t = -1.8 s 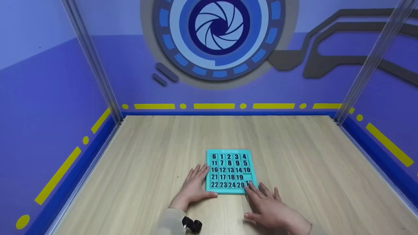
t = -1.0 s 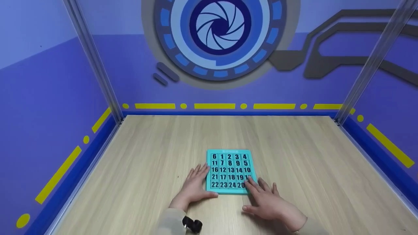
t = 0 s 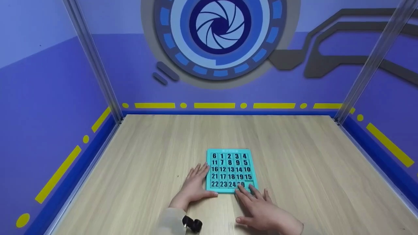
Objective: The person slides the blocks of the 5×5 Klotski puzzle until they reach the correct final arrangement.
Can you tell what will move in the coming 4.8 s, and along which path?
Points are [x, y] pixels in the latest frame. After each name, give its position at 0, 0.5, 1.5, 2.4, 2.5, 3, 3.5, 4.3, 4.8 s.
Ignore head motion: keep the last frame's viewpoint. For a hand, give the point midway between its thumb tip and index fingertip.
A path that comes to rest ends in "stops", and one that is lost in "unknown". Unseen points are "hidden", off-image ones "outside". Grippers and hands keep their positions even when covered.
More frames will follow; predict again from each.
number 20 tile: [241, 185] [245, 185] [249, 185] stops

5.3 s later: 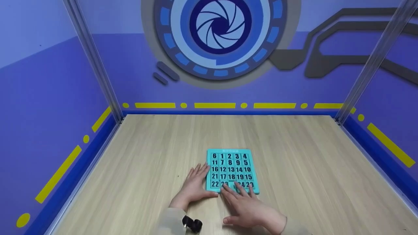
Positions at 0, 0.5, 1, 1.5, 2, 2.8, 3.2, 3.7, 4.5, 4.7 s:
number 22 tile: [215, 184] [215, 184] [215, 184] [215, 184] hidden hidden hidden [224, 184] hidden hidden

